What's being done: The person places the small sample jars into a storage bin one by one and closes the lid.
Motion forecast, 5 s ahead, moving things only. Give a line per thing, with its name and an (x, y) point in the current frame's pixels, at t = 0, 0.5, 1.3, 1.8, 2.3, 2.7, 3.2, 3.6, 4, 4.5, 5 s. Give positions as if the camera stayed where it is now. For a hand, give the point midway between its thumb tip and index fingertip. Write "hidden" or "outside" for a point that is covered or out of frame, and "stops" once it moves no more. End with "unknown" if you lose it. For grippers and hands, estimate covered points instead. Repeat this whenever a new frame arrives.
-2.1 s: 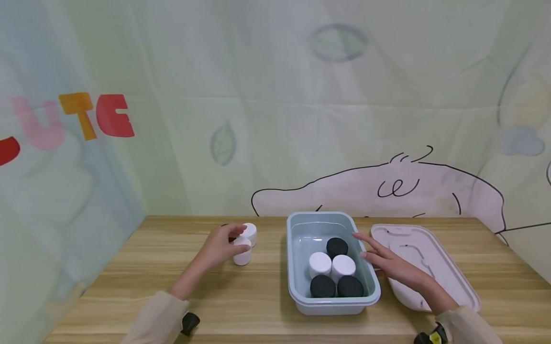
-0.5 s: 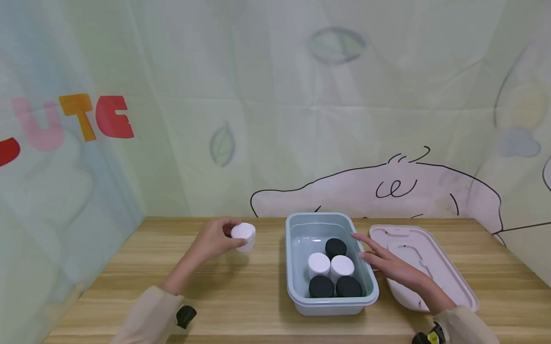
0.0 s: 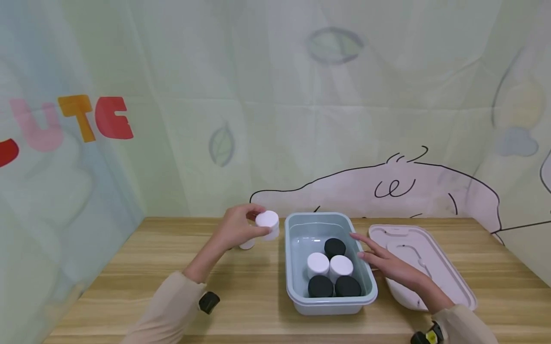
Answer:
white sample jar: (268, 226) (300, 226) (317, 241) (317, 245) (316, 248) stops
black sample jar: (226, 236) (226, 236) (226, 236) (226, 236) (226, 236) (226, 236) (226, 236) (226, 236) (226, 236) (226, 237) (222, 225)
left hand: (258, 221) (291, 222) (304, 242) (303, 245) (299, 245) (288, 230) (240, 218) (222, 219) (218, 227) (219, 231) (215, 218)

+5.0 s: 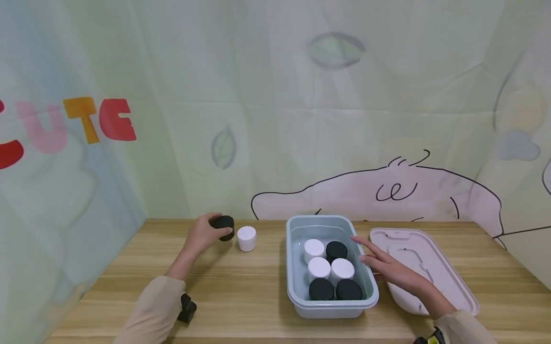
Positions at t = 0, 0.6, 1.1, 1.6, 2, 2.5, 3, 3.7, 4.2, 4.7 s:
black sample jar: (224, 227) (247, 210) (284, 210) (309, 219) (320, 226) (325, 233) (325, 236) stops
left hand: (217, 220) (239, 203) (277, 203) (302, 212) (311, 219) (317, 229) (315, 234) (285, 217) (247, 216) (235, 224)

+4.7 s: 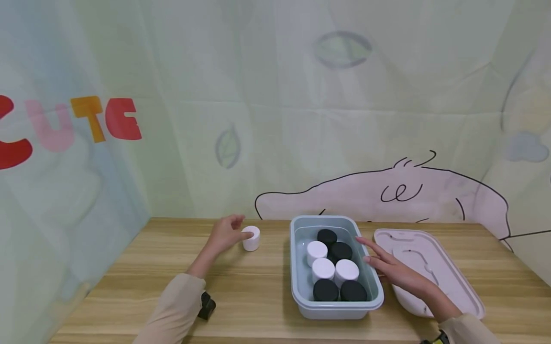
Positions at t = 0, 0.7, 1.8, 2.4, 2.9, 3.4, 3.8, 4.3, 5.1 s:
white sample jar: (251, 238) (252, 238) (275, 215) (304, 217) (312, 224) (311, 229) (309, 237) (307, 240) (304, 239)
left hand: (239, 224) (242, 231) (265, 210) (293, 212) (303, 218) (301, 225) (300, 227) (299, 225) (335, 228)
right hand: (349, 245) (349, 245) (349, 244) (349, 244) (350, 244) (349, 245) (349, 245) (350, 243) (386, 237)

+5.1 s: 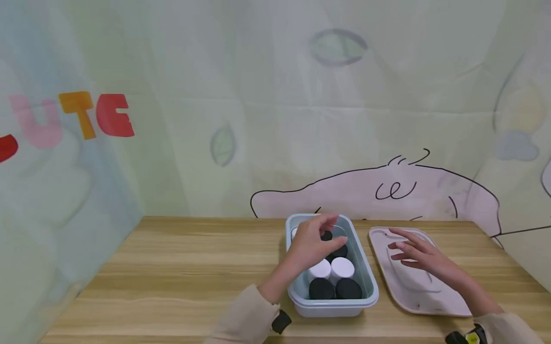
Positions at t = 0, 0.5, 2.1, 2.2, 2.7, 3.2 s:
white plastic bin lid: (418, 269) (418, 269) (427, 272) (430, 272) (423, 253) (404, 240)
left hand: (331, 226) (374, 235) unknown
right hand: (382, 235) (401, 238) (434, 250) (436, 249) (435, 234) unknown

